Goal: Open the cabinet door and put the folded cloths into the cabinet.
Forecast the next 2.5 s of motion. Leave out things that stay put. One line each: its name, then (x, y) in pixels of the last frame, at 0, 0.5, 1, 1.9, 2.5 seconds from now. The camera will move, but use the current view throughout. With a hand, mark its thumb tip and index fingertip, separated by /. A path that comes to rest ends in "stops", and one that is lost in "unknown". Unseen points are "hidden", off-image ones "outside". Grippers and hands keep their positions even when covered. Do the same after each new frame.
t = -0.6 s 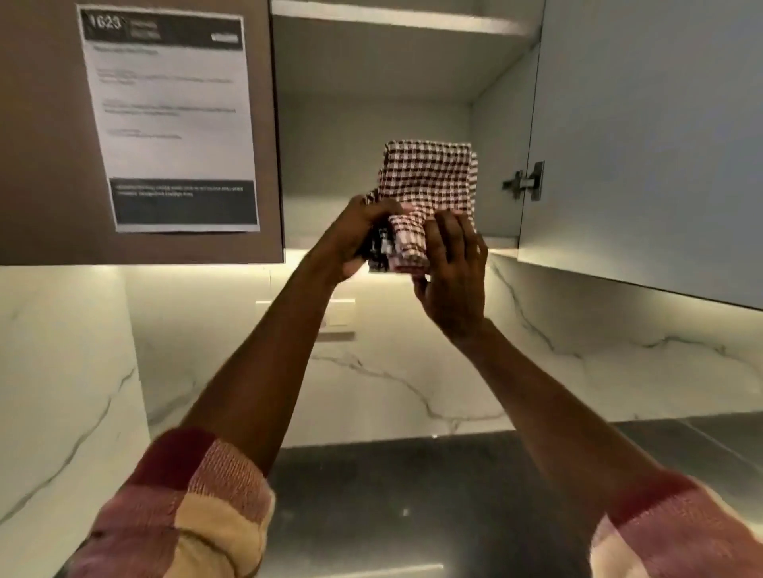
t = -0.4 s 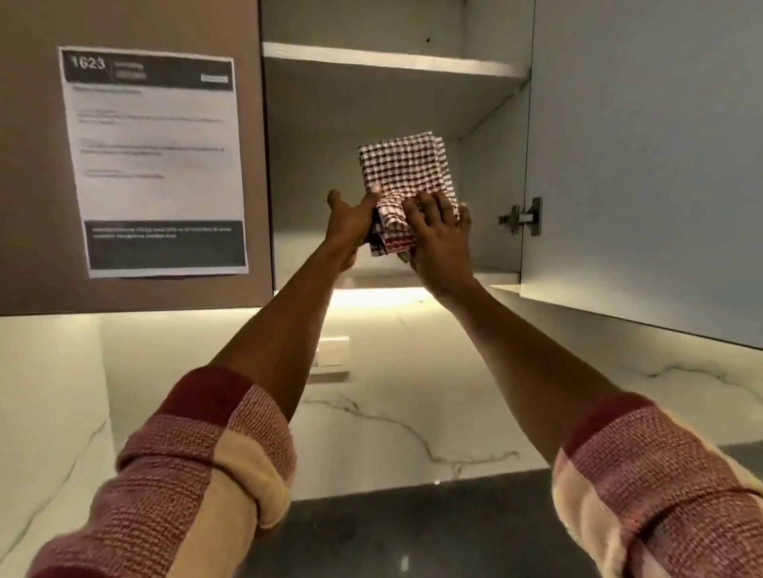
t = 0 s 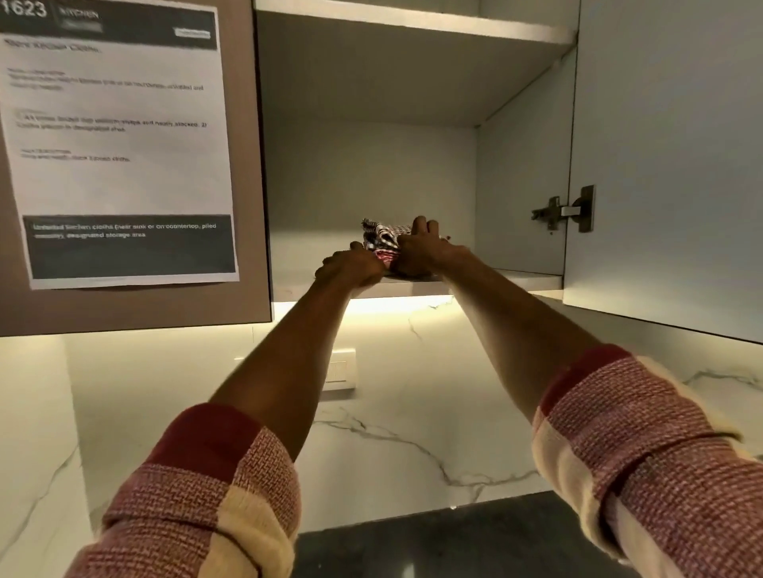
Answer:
stack of folded checkered cloths: (393, 244) (394, 244) (462, 249) (462, 249) hidden
brown cabinet door with white inner face: (670, 161) (670, 161) (670, 161) hidden (452, 108)
left hand: (379, 261)/(356, 251) (373, 247)/(357, 237) (457, 317)/(440, 263) unknown
right hand: (384, 268)/(398, 242) (379, 270)/(380, 249) (521, 344)/(508, 317) outside (309, 302)/(334, 238)

